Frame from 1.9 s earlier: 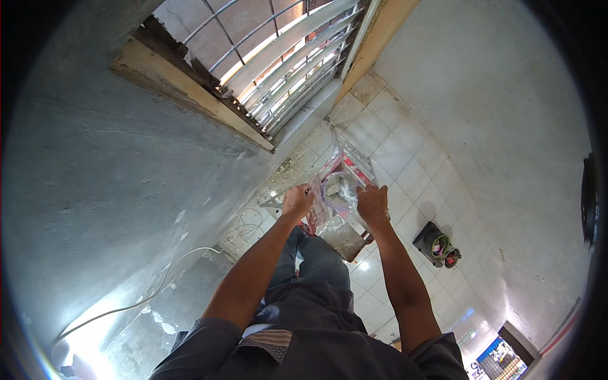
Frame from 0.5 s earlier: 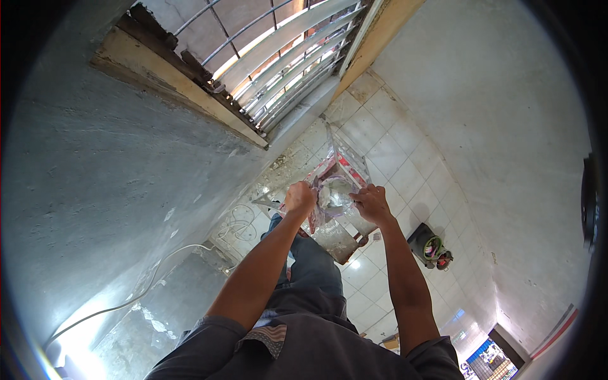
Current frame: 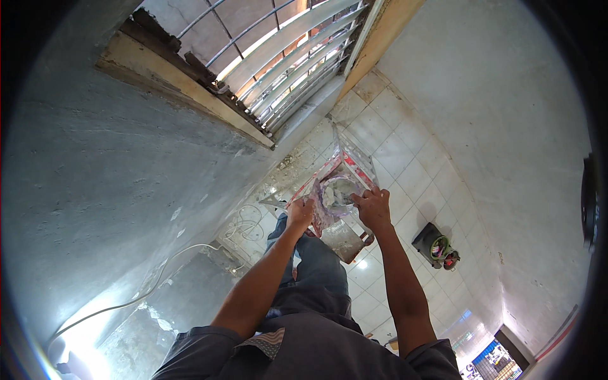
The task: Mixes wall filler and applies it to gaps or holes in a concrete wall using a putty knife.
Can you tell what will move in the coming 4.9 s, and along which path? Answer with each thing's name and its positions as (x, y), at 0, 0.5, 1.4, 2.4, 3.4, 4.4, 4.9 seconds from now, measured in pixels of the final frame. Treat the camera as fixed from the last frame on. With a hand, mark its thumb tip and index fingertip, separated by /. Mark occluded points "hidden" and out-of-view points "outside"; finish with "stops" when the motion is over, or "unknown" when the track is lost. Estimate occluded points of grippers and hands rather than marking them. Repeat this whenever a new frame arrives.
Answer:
wide red plastic scraper: (316, 212) (322, 214) (318, 214) (293, 187) (274, 140) (285, 165) hidden
small metal putty knife: (347, 199) (354, 207) (365, 211) (365, 174) hidden hidden hidden
left hand: (315, 201)/(312, 207) (319, 203)/(312, 210) (301, 204)/(302, 208) (261, 151)/(275, 150) (231, 140)/(245, 129) (246, 184)/(255, 164) unknown
right hand: (361, 205)/(356, 199) (362, 210)/(359, 202) (368, 219)/(370, 208) (391, 195)/(382, 185) (369, 211)/(370, 209) (323, 234)/(326, 203) unknown

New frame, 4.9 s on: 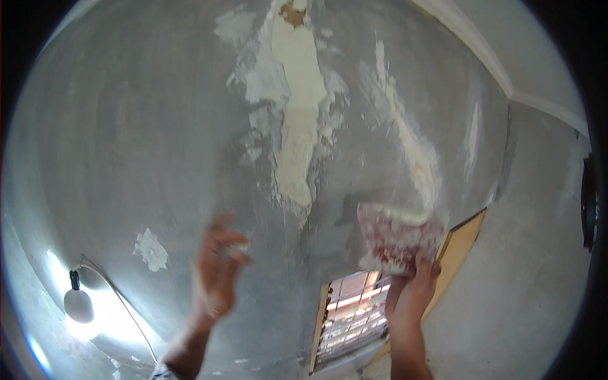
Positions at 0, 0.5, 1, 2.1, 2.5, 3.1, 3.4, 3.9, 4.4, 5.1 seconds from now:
wide red plastic scraper: (400, 237) (310, 17) (348, 55) (315, 67) (363, 50) (322, 23) (291, 37) (261, 10) (273, 22) (278, 27)
left hand: (238, 250)/(242, 235) (137, 123)/(137, 111) (136, 137)/(141, 114) (140, 138)/(147, 115) (142, 138)/(147, 115) (143, 139)/(148, 117) (142, 139)/(146, 114) (140, 140)/(143, 116) (143, 138)/(146, 115) (143, 137)/(148, 115)
right hand: (423, 254)/(424, 243) (339, 42)/(327, 16) (366, 79)/(345, 58) (355, 72)/(340, 64) (372, 35)/(373, 38) outside/(312, 1) (259, 1)/(273, 3) (267, 16)/(276, 15) (300, 22)/(286, 19) (309, 33)/(289, 28)

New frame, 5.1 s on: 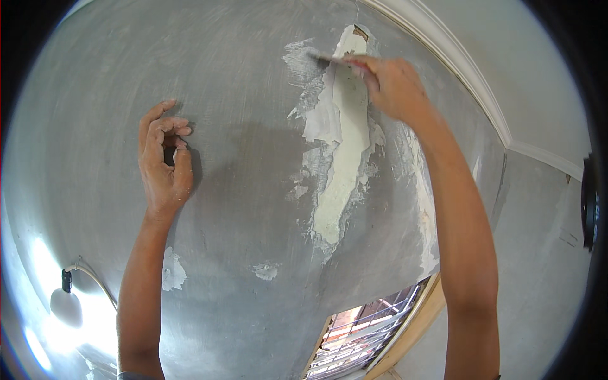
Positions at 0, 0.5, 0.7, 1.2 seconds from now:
wide red plastic scraper: (337, 61) (364, 81) (350, 85) (324, 258)
right hand: (367, 76)/(348, 65) (389, 104)/(370, 87) (376, 104)/(360, 87) (334, 272)/(320, 258)

